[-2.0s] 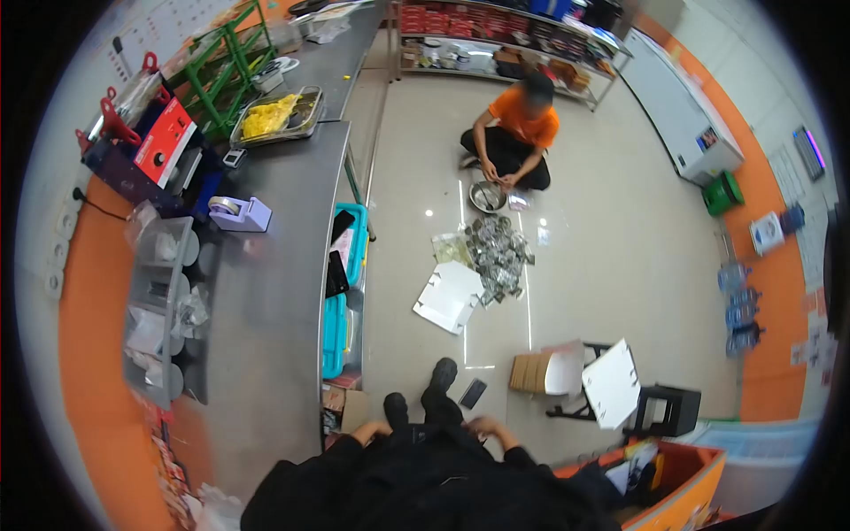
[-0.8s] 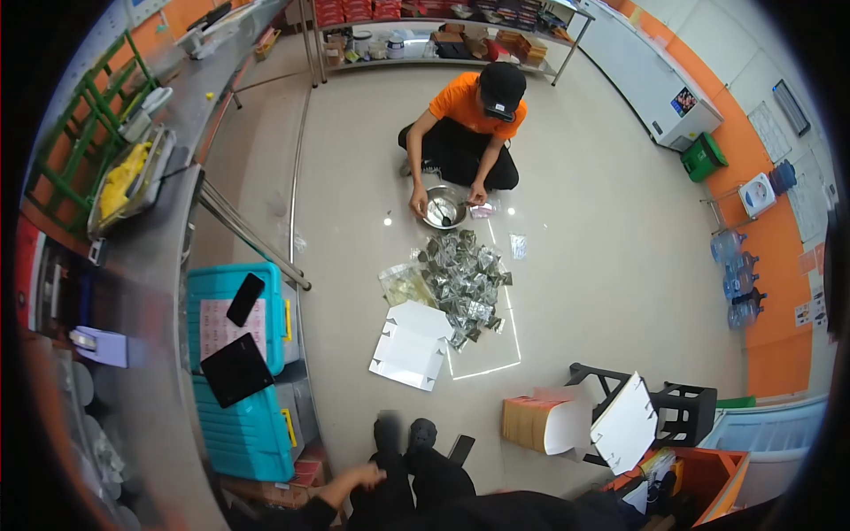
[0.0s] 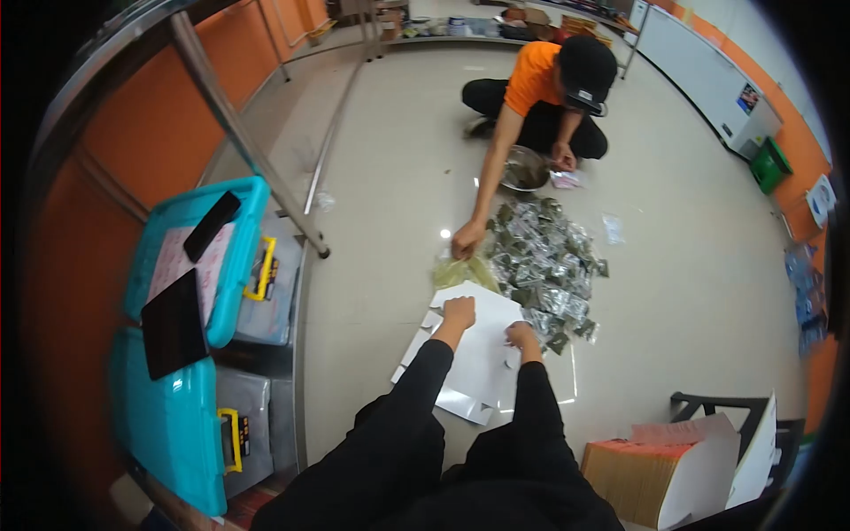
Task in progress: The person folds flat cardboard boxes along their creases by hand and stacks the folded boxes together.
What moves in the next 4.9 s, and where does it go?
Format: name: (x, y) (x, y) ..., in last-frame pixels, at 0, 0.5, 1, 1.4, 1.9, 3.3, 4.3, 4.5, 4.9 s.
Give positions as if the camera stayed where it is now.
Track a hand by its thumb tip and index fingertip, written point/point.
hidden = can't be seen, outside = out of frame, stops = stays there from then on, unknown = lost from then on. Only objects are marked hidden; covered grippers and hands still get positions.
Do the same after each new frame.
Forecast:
printed cardboard food box: (471, 353) (474, 348) (471, 349) (485, 348) (460, 349) (449, 389) (449, 381) (451, 384) (463, 379)
left hand: (466, 314)/(466, 309) (436, 326)/(431, 322) (421, 343)/(409, 333) (436, 343)/(429, 337) (419, 334)/(417, 328) (410, 389)/(396, 383) (385, 383)/(396, 374) (388, 383)/(401, 372) (425, 398)/(423, 373)
right hand: (503, 333)/(502, 337) (518, 341)/(517, 345) (519, 362)/(527, 364) (501, 361)/(511, 364) (495, 361)/(501, 371) (484, 415)/(503, 398) (492, 416)/(513, 408) (501, 412)/(500, 405) (502, 412)/(494, 396)

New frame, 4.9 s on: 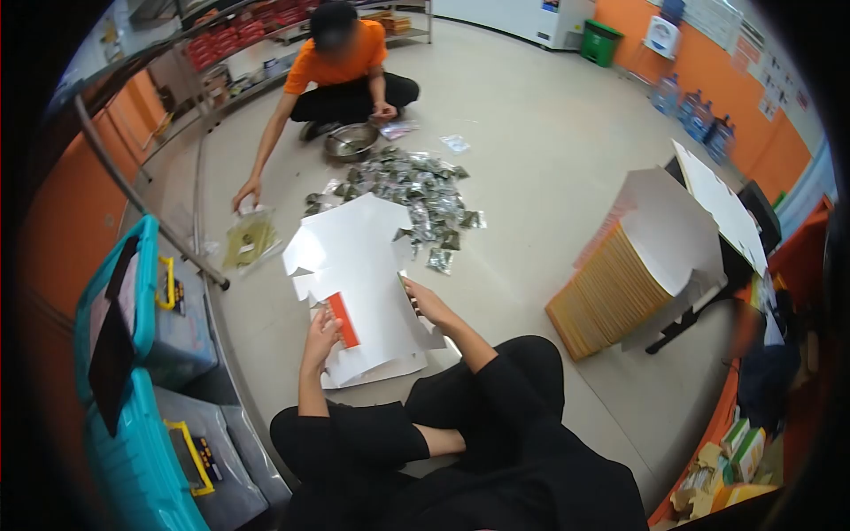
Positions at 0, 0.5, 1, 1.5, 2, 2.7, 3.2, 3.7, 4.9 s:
printed cardboard food box: (361, 285) (368, 292) (364, 273) (347, 297) (324, 302) (330, 304) (376, 314) (382, 322) (380, 325)
left hand: (337, 319)/(328, 303) (340, 317)/(336, 323) (387, 325)/(381, 309) (336, 307)/(337, 293) (358, 314)/(358, 304) (365, 321)/(368, 309) (363, 331)/(369, 323) (362, 338)/(368, 329) (375, 350)/(383, 343)
right hand: (403, 280)/(395, 282) (394, 299)/(400, 303) (387, 298)/(397, 299) (369, 340)/(360, 318) (381, 323)/(366, 311) (373, 326)/(365, 304) (396, 292)/(394, 272) (383, 316)/(391, 293) (378, 335)/(381, 329)

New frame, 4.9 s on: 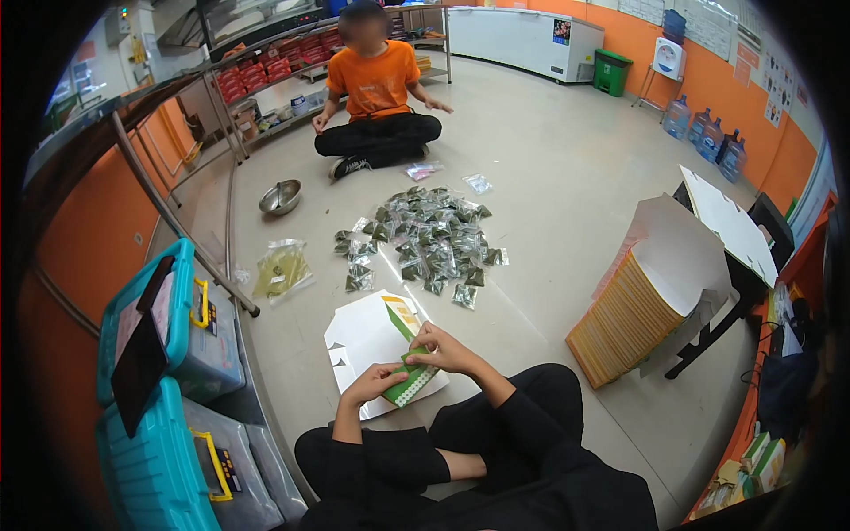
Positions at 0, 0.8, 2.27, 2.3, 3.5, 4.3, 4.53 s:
printed cardboard food box: (409, 352) (408, 348) (395, 307) (395, 308) (448, 325) (447, 332) (448, 333)
left hand: (403, 375)/(411, 370) (396, 365)/(393, 348) (353, 334)/(320, 330) (355, 335)/(322, 329) (411, 348)/(398, 329) (404, 345)/(405, 328) (404, 346)/(405, 324)
right hand: (408, 360)/(410, 355) (406, 357)/(404, 352) (430, 323)/(433, 327) (432, 322)/(434, 323) (421, 322)/(415, 322) (420, 324)/(417, 332) (421, 324)/(418, 334)

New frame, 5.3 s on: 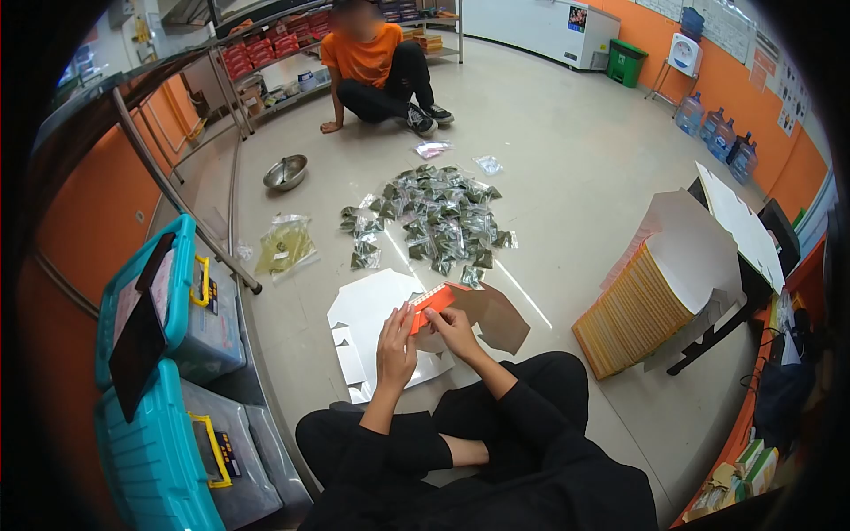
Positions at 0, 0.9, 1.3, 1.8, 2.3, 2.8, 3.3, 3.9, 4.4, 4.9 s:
printed cardboard food box: (458, 315) (445, 300) (440, 314) (418, 293) (505, 286) (638, 295) (699, 207) (709, 247) (697, 246) (708, 239)
left hand: (408, 335)/(410, 307) (412, 334)/(407, 304) (418, 336)/(402, 301) (404, 328)/(388, 293) (482, 326)/(467, 276) (608, 314)/(599, 258) (679, 197)/(658, 195) (667, 233)/(658, 227) (651, 230)/(647, 219) (719, 267)/(703, 262)
right hand: (427, 309)/(424, 321) (426, 309)/(424, 330) (421, 315)/(422, 333) (441, 293)/(436, 289) (507, 298)/(505, 282) (613, 302)/(611, 290) (743, 321)/(742, 315) (718, 308)/(741, 285) (706, 307)/(720, 296) (704, 309)/(715, 305)

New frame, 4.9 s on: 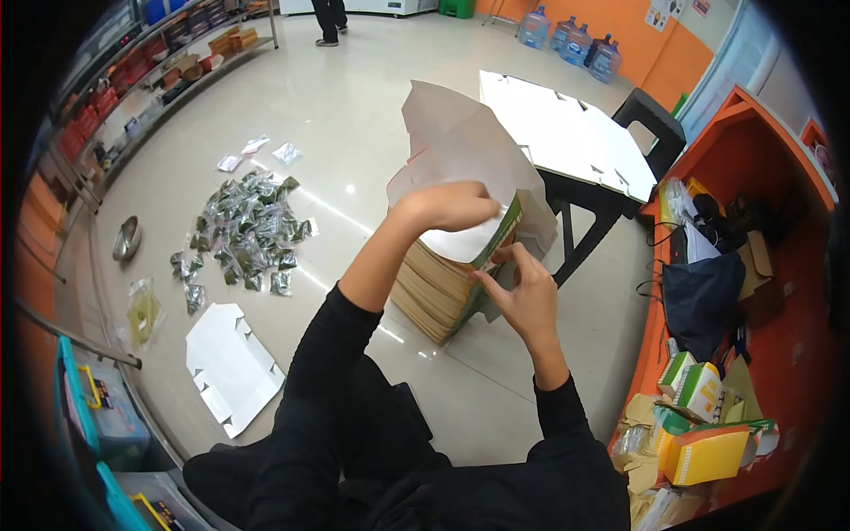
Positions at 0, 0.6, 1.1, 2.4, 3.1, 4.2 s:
printed cardboard food box: (465, 173) (447, 181) (440, 190) (441, 210) (448, 202) (439, 203)
left hand: (493, 206)/(475, 202) (509, 228)/(504, 218) (513, 235)/(508, 221) (460, 211)/(453, 216) (380, 190)/(406, 173) (403, 173)/(399, 190)
right hand: (479, 271)/(501, 259) (490, 279)/(508, 258) (504, 271)/(515, 246) (518, 276)/(507, 256) (503, 234)/(514, 218) (500, 246)/(509, 225)

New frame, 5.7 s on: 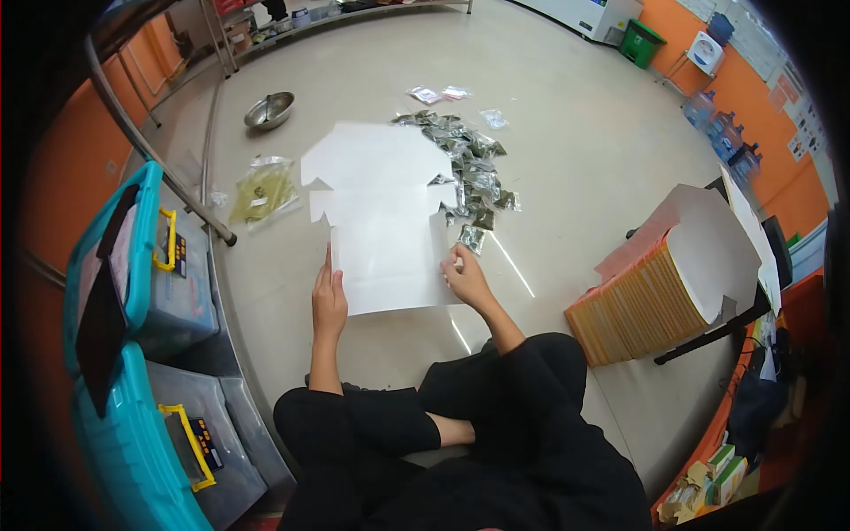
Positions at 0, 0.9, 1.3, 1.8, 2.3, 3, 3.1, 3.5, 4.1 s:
printed cardboard food box: (385, 226) (375, 230) (368, 239) (383, 262) (369, 276) (382, 268) (371, 262) (401, 238) (387, 251)
left hand: (335, 273)/(330, 256) (373, 285)/(363, 266) (353, 272)/(362, 276) (347, 293)/(362, 298) (326, 290)/(345, 304) (333, 287)/(344, 315) (333, 284)/(345, 314) (269, 272)/(271, 268) (396, 288)/(395, 277)
right hand: (440, 264)/(450, 263) (448, 247)/(444, 225) (424, 268)/(426, 246) (431, 289)/(440, 307) (422, 279)/(448, 309) (433, 259)/(445, 291) (429, 270)/(439, 298) (419, 279)/(438, 296) (418, 270)/(426, 291)

